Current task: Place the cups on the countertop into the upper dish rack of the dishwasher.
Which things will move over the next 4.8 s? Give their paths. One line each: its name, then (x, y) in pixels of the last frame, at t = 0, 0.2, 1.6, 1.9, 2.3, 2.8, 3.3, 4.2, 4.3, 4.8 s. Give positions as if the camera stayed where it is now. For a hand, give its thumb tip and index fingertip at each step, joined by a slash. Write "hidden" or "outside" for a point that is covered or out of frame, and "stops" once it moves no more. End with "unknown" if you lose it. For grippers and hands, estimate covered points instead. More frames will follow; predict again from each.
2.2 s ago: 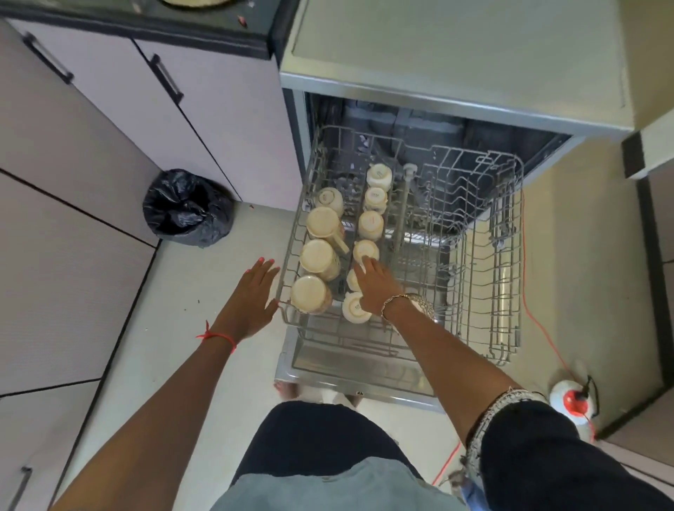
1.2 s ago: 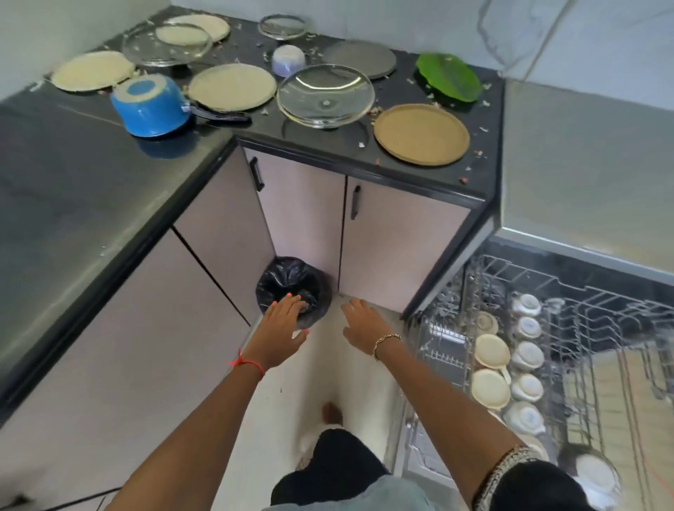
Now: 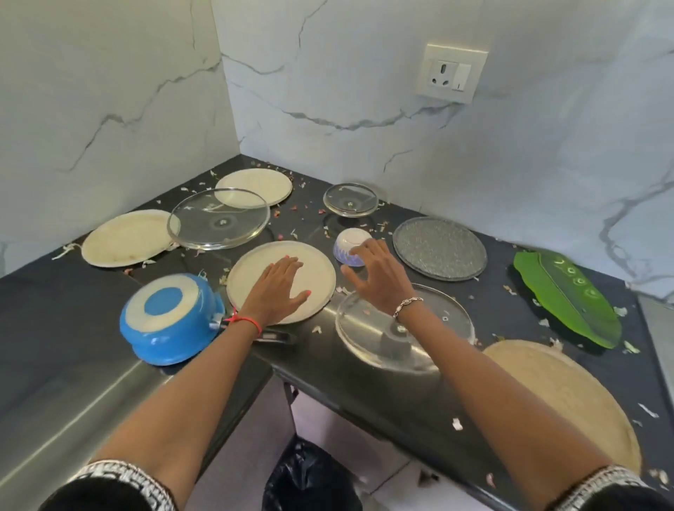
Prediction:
white cup with blue pattern: (352, 247) (350, 247) (374, 241) (395, 263) (422, 323) outside outside outside outside outside
left hand: (308, 291)/(299, 262) (306, 263)/(301, 239) (333, 240)/(325, 212) (346, 269)/(335, 233) (359, 372)/(336, 315) outside outside unknown
right hand: (344, 266)/(355, 256) (343, 242)/(353, 226) (356, 249)/(370, 207) (382, 284)/(391, 232) (412, 363)/(422, 289) outside outside unknown

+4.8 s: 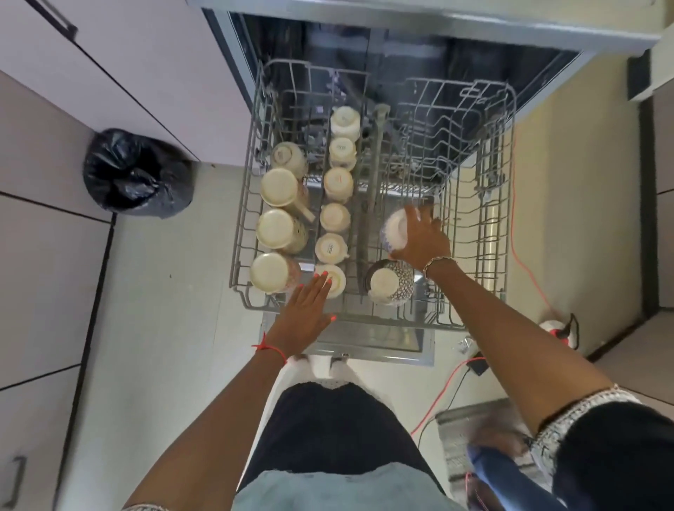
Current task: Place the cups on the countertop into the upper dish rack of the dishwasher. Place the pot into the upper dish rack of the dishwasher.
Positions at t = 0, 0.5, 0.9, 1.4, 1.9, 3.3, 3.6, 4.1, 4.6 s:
left hand: (337, 312)/(327, 285) (314, 318)/(321, 291) (312, 316)/(321, 290) (311, 313)/(315, 287) (229, 313)/(226, 278) outside outside outside outside
right hand: (391, 257)/(408, 205) (379, 256)/(391, 212) (378, 254)/(387, 211) (360, 250)/(369, 214) (260, 288)/(266, 253) outside outside outside outside

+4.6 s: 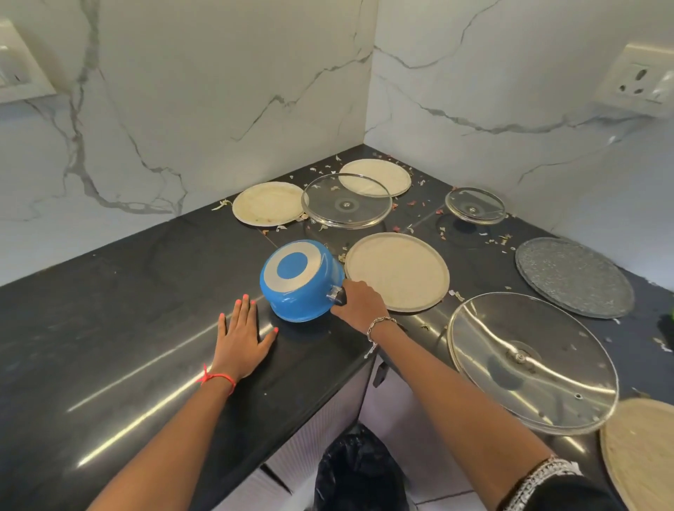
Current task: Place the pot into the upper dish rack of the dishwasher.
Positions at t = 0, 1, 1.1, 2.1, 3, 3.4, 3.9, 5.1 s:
blue saucepan with black handle: (301, 280) (429, 510) outside hidden hidden hidden hidden hidden
left hand: (275, 325)/(251, 298) (355, 505)/(327, 436) outside/(327, 468) outside unknown
right hand: (329, 302)/(339, 289) outside outside unknown

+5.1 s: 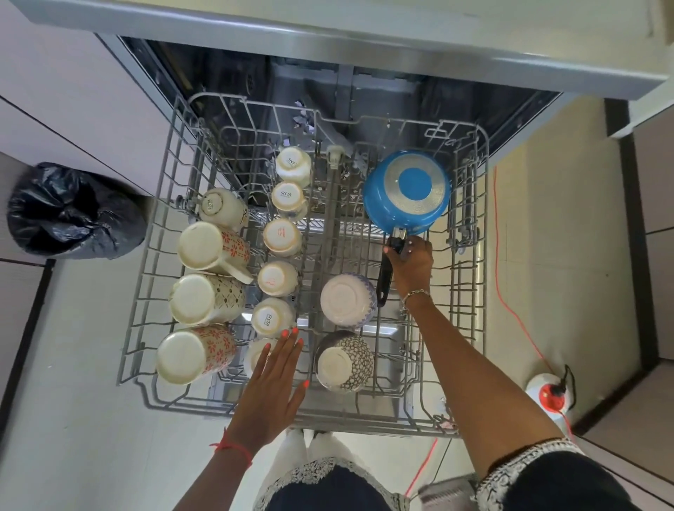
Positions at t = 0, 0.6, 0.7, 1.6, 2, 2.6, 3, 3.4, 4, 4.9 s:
blue saucepan with black handle: (408, 193) (405, 240) (405, 240) (405, 240) (405, 240) hidden hidden hidden hidden hidden
grey wire upper dish rack: (318, 263) (318, 263) (318, 263) (321, 236) (328, 158) (337, 115) (342, 125) (345, 126) (347, 119) (347, 119)
left hand: (304, 378)/(300, 336) (279, 433)/(293, 411) (261, 452)/(289, 418) (266, 417)/(292, 393) (282, 310)/(306, 302) (292, 210)/(311, 199) (306, 140)/(320, 137) (310, 134)/(326, 122) (242, 192)/(255, 142) outside
right hand: (386, 250)/(406, 240) (339, 419)/(340, 403) (327, 449)/(331, 426) (355, 394)/(331, 369) (364, 299)/(343, 283) (373, 186)/(353, 173) (374, 149)/(361, 136) (377, 146)/(362, 127) (343, 212)/(344, 155) outside

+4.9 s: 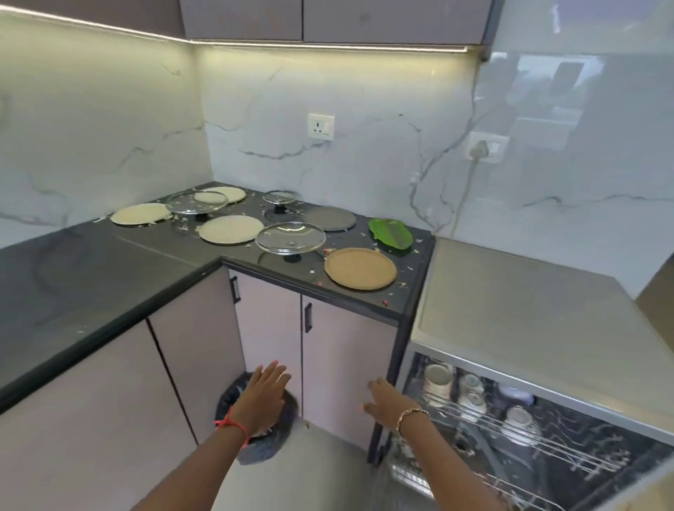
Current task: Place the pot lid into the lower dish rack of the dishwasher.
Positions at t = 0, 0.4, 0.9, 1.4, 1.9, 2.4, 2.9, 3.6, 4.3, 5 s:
large glass pot lid: (291, 238) (291, 238) (291, 238) (291, 238) (289, 239) (286, 248) (275, 292) outside outside outside
left hand: (263, 446)/(276, 407) (221, 356)/(228, 333) (237, 290)/(239, 273) (251, 263)/(248, 251) (257, 256)/(254, 249) (255, 272)/(252, 254) (230, 345)/(227, 321) outside/(241, 496) outside outside
right hand: (361, 401)/(367, 382) (300, 340)/(311, 333) (296, 256)/(300, 269) (308, 241)/(312, 249) (300, 255)/(300, 253) (298, 265)/(300, 260) (298, 306)/(297, 299) outside outside outside

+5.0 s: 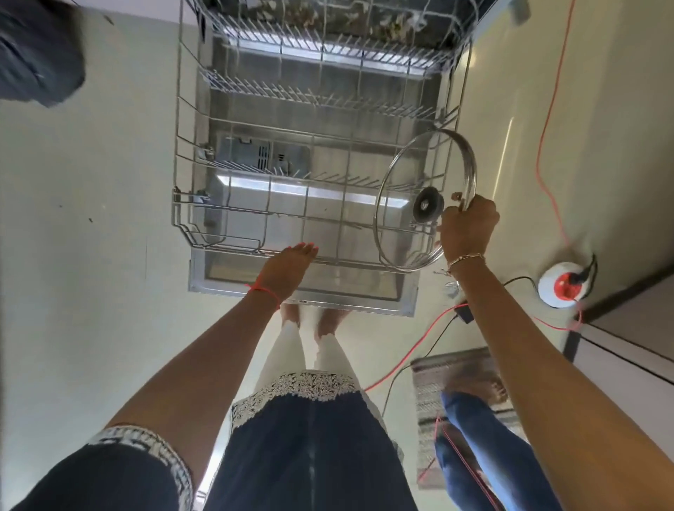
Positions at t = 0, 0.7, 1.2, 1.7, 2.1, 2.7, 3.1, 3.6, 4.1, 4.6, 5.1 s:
large glass pot lid: (424, 200) (384, 196) (380, 206) (380, 206) hidden hidden hidden hidden hidden hidden hidden
left hand: (294, 254)/(318, 234) (295, 261)/(313, 242) (283, 259)/(283, 218) (88, 299)/(54, 216) outside unknown
right hand: (448, 211)/(445, 204) (394, 192)/(403, 191) (370, 220)/(395, 188) (149, 260)/(174, 202) outside unknown

